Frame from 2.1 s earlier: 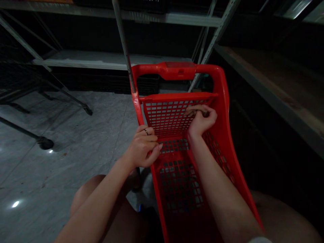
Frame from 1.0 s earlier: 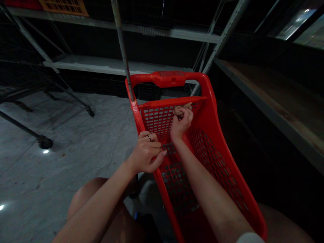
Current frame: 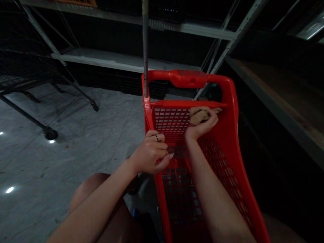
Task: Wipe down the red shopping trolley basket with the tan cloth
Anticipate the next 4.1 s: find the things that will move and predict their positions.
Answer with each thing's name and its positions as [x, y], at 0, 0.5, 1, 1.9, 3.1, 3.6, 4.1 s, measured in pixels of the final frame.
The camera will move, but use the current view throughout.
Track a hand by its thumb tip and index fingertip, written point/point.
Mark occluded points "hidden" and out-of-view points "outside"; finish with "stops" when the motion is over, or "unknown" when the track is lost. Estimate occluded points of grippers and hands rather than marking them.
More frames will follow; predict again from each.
red shopping trolley: [195, 155] [194, 155] [190, 156] [188, 153] [183, 153] [185, 149] [188, 145]
tan cloth: [200, 115] [165, 112] [199, 120] [187, 130] [193, 133] [192, 144] [192, 156]
left hand: [172, 153]/[160, 162] [169, 152]/[159, 161] [167, 151]/[156, 161] [166, 150]/[155, 159] [167, 149]/[161, 156] [169, 147]/[163, 155] [171, 150]/[161, 157]
right hand: [203, 118]/[205, 111] [163, 125]/[158, 116] [203, 125]/[204, 115] [180, 137]/[176, 134] [199, 136]/[198, 138] unknown

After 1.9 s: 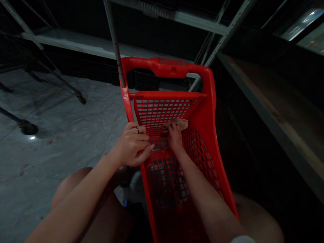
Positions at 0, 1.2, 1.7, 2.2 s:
red shopping trolley: [175, 145] [170, 145] [172, 141] [175, 137]
tan cloth: [177, 124] [183, 127] [182, 138] [181, 149]
left hand: [153, 143]/[142, 152] [155, 141]/[149, 149] [156, 140]/[151, 147] [159, 142]/[149, 149]
right hand: [170, 131]/[166, 128] [188, 130]/[187, 131] unknown

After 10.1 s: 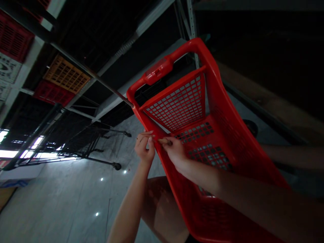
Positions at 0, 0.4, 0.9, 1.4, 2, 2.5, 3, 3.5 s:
red shopping trolley: [200, 138] [194, 134] [190, 129] [191, 127] [192, 130] [192, 130] [193, 131] [195, 131]
tan cloth: hidden [151, 119] [143, 121] [169, 138] [164, 134] [167, 137] [158, 132] [167, 138]
left hand: [150, 137]/[154, 142] [151, 142]/[154, 140] [144, 142]/[153, 148] [145, 142]/[153, 148] [145, 143]/[154, 148] [150, 145]/[156, 149] [154, 150]/[158, 154] [149, 146]/[156, 150]

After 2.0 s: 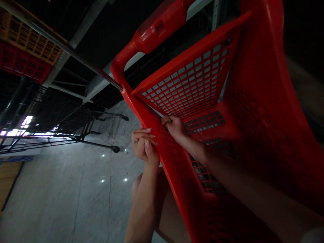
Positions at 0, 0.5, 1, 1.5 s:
left hand: [145, 141]/[157, 145] [152, 143]/[159, 146] [158, 151]/[162, 152] [152, 145]/[160, 147]
right hand: [166, 120]/[162, 121] [169, 132]/[166, 124] [160, 129]/[157, 122] [169, 129]/[165, 126]

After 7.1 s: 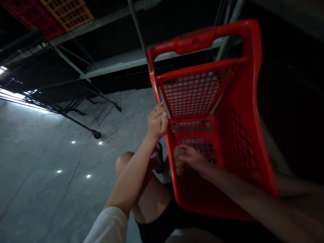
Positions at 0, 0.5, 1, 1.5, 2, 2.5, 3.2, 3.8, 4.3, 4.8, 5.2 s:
red shopping trolley: [207, 125] [204, 127] [202, 112] [200, 109] [205, 111] [191, 102] [185, 93] [181, 91] [180, 89] [159, 97] [158, 101]
tan cloth: [179, 162] [186, 175] [213, 165] [179, 139] [223, 143] [222, 121] [159, 107] [185, 103] [204, 103] [180, 142] [192, 148]
left hand: [164, 114]/[167, 124] [168, 115]/[171, 122] [177, 107]/[176, 115] [178, 107]/[177, 115] [198, 113]/[192, 118] [168, 120]/[174, 111] [139, 107]/[140, 105] [119, 99]/[121, 104] [109, 84]/[113, 89] [171, 114]/[167, 122] [176, 120]/[167, 125]
right hand: [177, 157]/[174, 151] [193, 200]/[175, 184] [216, 170]/[201, 160] [186, 147]/[174, 138] [231, 157]/[217, 148] [227, 123]/[220, 112] [160, 108]/[157, 101] [186, 106]/[182, 100] [206, 104]/[200, 101] [179, 143]/[170, 137] [198, 149]/[182, 140]

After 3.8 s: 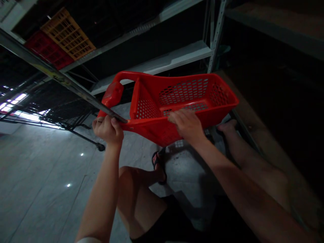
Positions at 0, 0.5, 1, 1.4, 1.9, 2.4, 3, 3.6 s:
red shopping trolley: [167, 107] [166, 104] [149, 113] [147, 117] [151, 122] [150, 116] [162, 110] [171, 110]
tan cloth: [173, 117] [192, 114] [171, 155] [182, 160] [179, 171] [178, 162] [182, 158] [177, 161]
left hand: [111, 120]/[114, 123] [102, 107]/[107, 110] [162, 127]/[159, 135] [166, 133]/[160, 137] [154, 136]/[154, 138] [172, 158]/[168, 159] [164, 145]/[157, 152] [173, 149]/[171, 151]
right hand: [174, 119]/[170, 114] [193, 116]/[188, 112] [170, 156]/[161, 150] [188, 161]/[172, 153] [188, 171]/[172, 164] [182, 162]/[174, 153] [189, 155]/[178, 147] [182, 163]/[175, 155]

